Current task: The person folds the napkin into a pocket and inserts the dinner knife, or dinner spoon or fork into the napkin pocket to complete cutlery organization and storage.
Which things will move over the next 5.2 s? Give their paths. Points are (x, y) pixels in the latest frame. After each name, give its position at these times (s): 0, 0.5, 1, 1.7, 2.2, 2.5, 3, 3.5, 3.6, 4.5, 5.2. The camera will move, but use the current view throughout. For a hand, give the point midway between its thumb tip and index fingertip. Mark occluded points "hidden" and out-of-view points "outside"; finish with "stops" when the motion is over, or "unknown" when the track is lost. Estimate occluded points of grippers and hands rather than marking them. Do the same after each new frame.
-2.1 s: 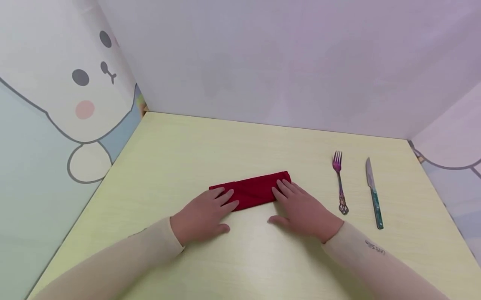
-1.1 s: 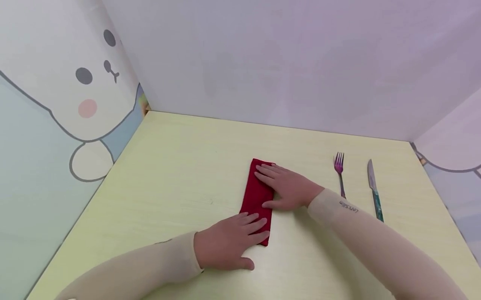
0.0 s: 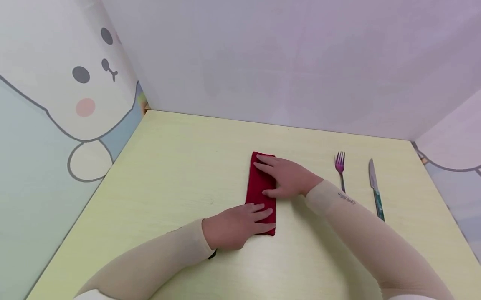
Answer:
iridescent purple fork: (342, 181) (342, 181) (342, 181) (342, 181) (342, 182) (343, 182) (347, 180) (350, 177) (350, 175) (299, 164) (264, 161)
right hand: (259, 179) (253, 174) (278, 168) (330, 168) (347, 178) (346, 180) (347, 182) (347, 171) (349, 167) (302, 153) (265, 152)

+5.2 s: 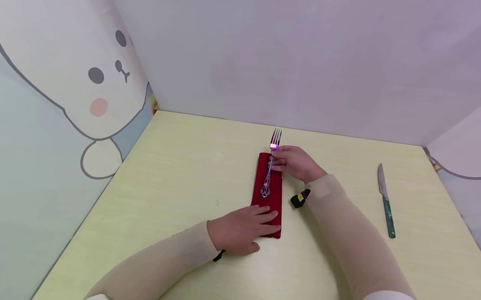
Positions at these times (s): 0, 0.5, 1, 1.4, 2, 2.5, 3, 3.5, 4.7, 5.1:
iridescent purple fork: (271, 163) (267, 163) (266, 165) (264, 172) (264, 176) (263, 177) (264, 176) (264, 181) (263, 188) (263, 188)
right hand: (272, 154) (269, 156) (268, 158) (265, 166) (267, 166) (273, 149) (269, 148) (271, 156) (270, 164) (271, 163)

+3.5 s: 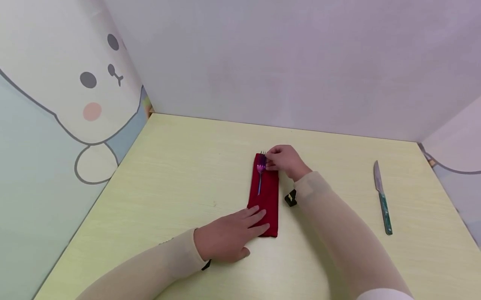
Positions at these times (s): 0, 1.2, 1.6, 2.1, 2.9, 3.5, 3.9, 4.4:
iridescent purple fork: (260, 182) (259, 189) (259, 189) (258, 188) (257, 191) (256, 190) (255, 191) hidden
right hand: (266, 156) (265, 164) (267, 163) (268, 163) (268, 166) (267, 165) (263, 165) unknown

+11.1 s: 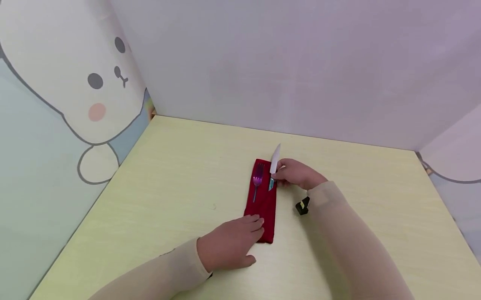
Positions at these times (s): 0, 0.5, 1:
right hand: (274, 176) (275, 175) (280, 154)

